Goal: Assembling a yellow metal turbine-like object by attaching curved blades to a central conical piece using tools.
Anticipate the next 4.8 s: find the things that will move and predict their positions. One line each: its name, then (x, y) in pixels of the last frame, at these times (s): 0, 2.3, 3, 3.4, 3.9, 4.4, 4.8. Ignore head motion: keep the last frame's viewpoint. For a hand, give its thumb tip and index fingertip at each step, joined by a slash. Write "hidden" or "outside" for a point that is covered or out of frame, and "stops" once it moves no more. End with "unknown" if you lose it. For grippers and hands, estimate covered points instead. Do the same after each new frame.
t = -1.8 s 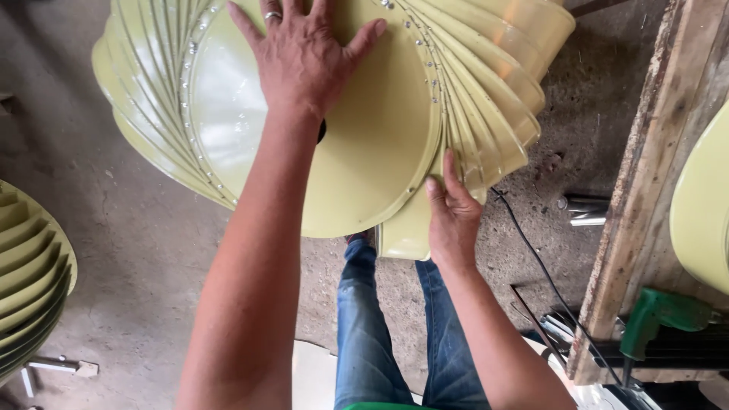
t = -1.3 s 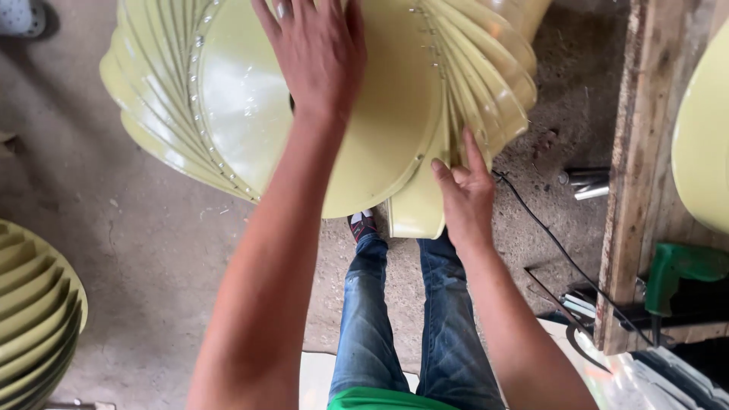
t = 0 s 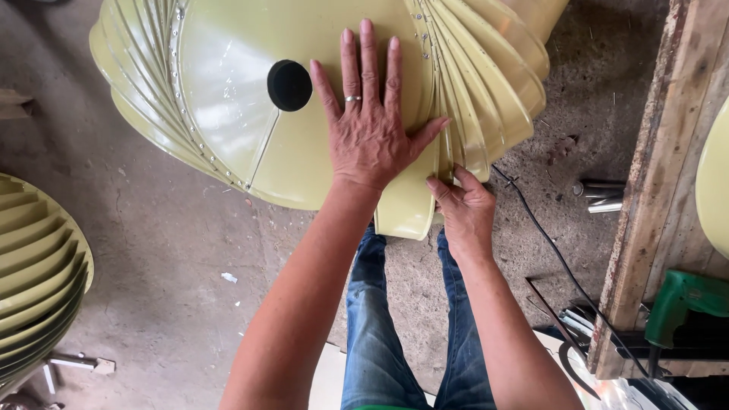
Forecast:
green corded electric drill: (687, 300) outside (648, 80) (640, 72) (569, 73) (552, 69) (542, 74)
left hand: (448, 116)/(391, 36) (403, 81)/(363, 61) (413, 76)/(373, 54) (415, 76)/(376, 54) (411, 83)/(373, 58) stops
right hand: (432, 181)/(440, 160) outside (655, 123)/(664, 30) (632, 120)/(639, 22) (558, 120)/(553, 27) (547, 124)/(535, 35) (536, 123)/(521, 34)

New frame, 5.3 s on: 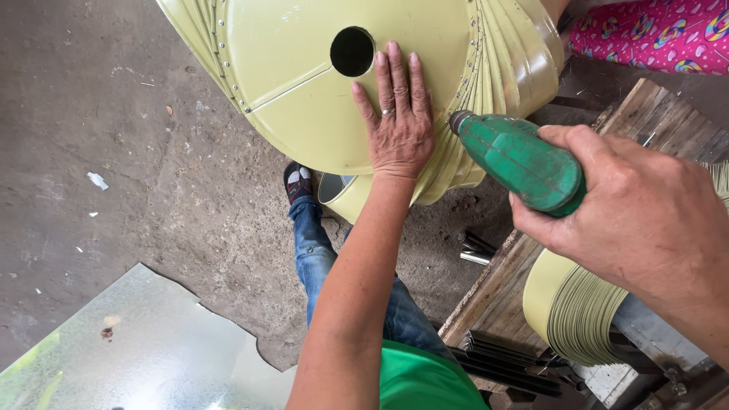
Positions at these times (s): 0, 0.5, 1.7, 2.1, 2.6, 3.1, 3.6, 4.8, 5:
green corded electric drill: (521, 159) (519, 155) (538, 134) (545, 138) (572, 121) (567, 103) outside (503, 326) (500, 323)
left hand: (422, 98)/(409, 55) (420, 96)/(409, 53) (424, 95)/(411, 53) (425, 94)/(412, 52) (426, 89)/(413, 50) (427, 85)/(414, 43) (421, 87)/(406, 46) (419, 109)/(402, 69) (410, 109)/(392, 70)
right hand: (521, 195)/(552, 133) (517, 196)/(547, 132) (515, 195)/(544, 133) (520, 194)/(549, 131) (512, 195)/(551, 127) (504, 194)/(540, 123) (645, 285)/(679, 223) (502, 326)/(489, 304) (503, 323)/(481, 302)

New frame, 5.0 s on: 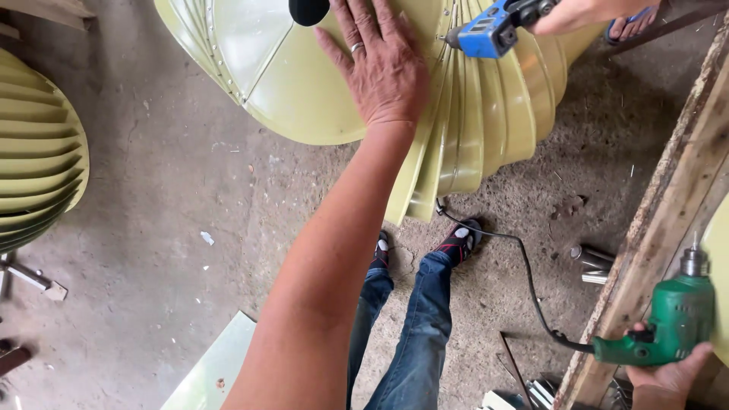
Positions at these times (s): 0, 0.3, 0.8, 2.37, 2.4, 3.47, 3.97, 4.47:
green corded electric drill: (678, 319) (677, 323) (696, 313) stops
left hand: (399, 21)/outside (402, 22)/outside (398, 17)/outside (403, 2)/outside (403, 1)/outside outside (401, 18)/outside (418, 64)/(430, 0)
right hand: (716, 350)/(661, 319) (698, 342)/(688, 349) (713, 338)/outside outside/(727, 373) outside/(726, 374) unknown

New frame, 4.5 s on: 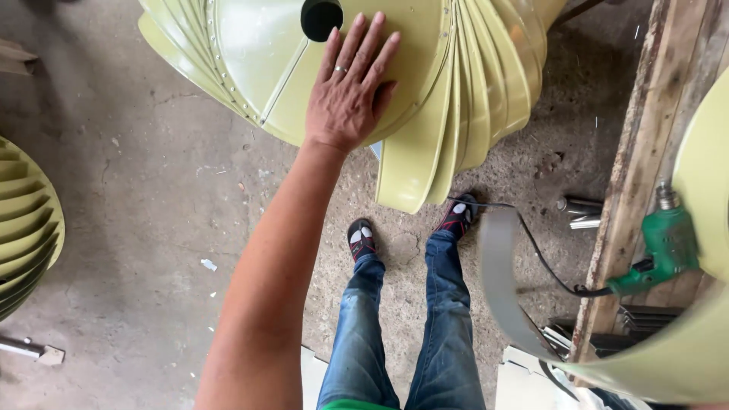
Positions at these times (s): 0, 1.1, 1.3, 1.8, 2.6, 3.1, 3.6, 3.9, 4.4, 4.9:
curved yellow metal blade: (621, 364) (432, 166) (422, 156) (403, 208) (405, 158) (401, 163) (396, 167) (403, 166) (399, 168) (397, 171)
left hand: (395, 82)/(396, 33) (373, 144)/(392, 77) (373, 147)/(391, 83) (494, 140)/(481, 74) outside outside outside outside outside outside
right hand: (696, 338)/(703, 319) (429, 177)/(474, 143) (425, 167)/(465, 136) (414, 174)/(438, 148) (418, 149)/(447, 120) (414, 147)/(440, 114) (415, 136)/(444, 101) (430, 125)/(462, 97) (422, 135)/(450, 100) (421, 133)/(449, 99)

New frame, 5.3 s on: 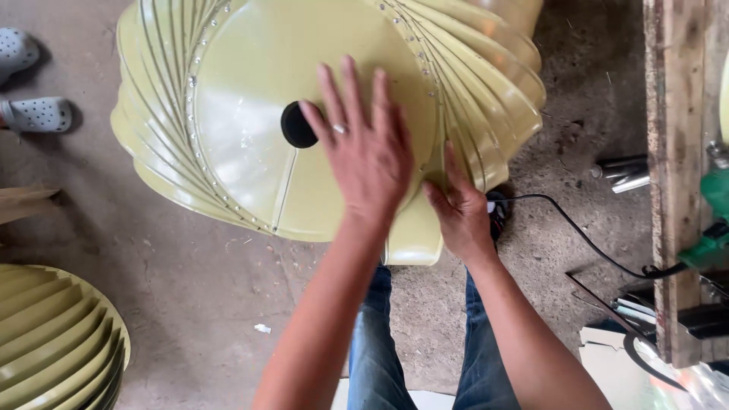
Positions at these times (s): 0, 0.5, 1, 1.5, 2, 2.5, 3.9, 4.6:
green corded electric drill: (715, 211) (715, 211) (705, 205) (720, 194) outside (496, 114) (415, 67) (392, 74)
curved yellow metal blade: (415, 231) (422, 206) stops
left hand: (389, 97)/(364, 58) (411, 121)/(395, 80) (387, 111)/(350, 80) (382, 114)/(350, 86) (368, 118)/(333, 87) (356, 121)/(324, 85) (364, 104)/(333, 70) (367, 112)/(339, 72)
right hand: (428, 189)/(448, 147) (548, 230)/(545, 221) (710, 225)/(702, 234) outside/(705, 218) outside (529, 166)/(523, 68) (462, 127)/(456, 23) (450, 140)/(442, 28)

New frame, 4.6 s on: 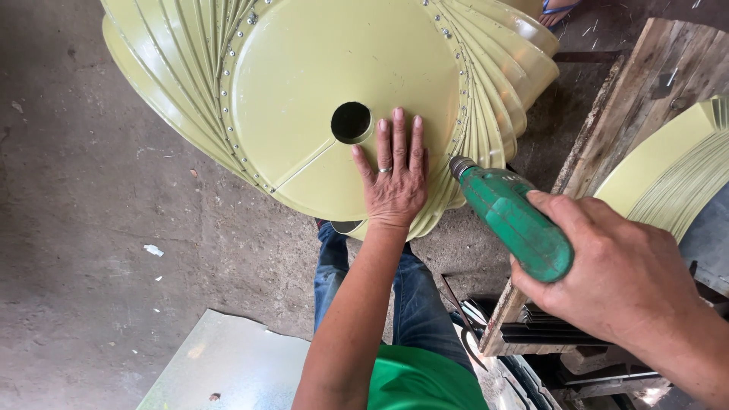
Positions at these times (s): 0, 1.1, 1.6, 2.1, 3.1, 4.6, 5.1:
green corded electric drill: (515, 220) (499, 219) (529, 252) (692, 405) (593, 344) (544, 326) (544, 326)
curved yellow metal blade: hidden hidden hidden hidden hidden (603, 270) (487, 309)
left hand: (416, 154)/(415, 117) (417, 151)/(419, 116) (422, 153)/(421, 117) (431, 161)/(434, 131) (395, 169)/(373, 146) (408, 152)/(415, 117) (412, 153)/(417, 117)
right hand: (518, 262)/(542, 194) (509, 258)/(531, 191) (515, 254)/(534, 195) (663, 380)/(646, 338) (515, 313)/(548, 317) unknown

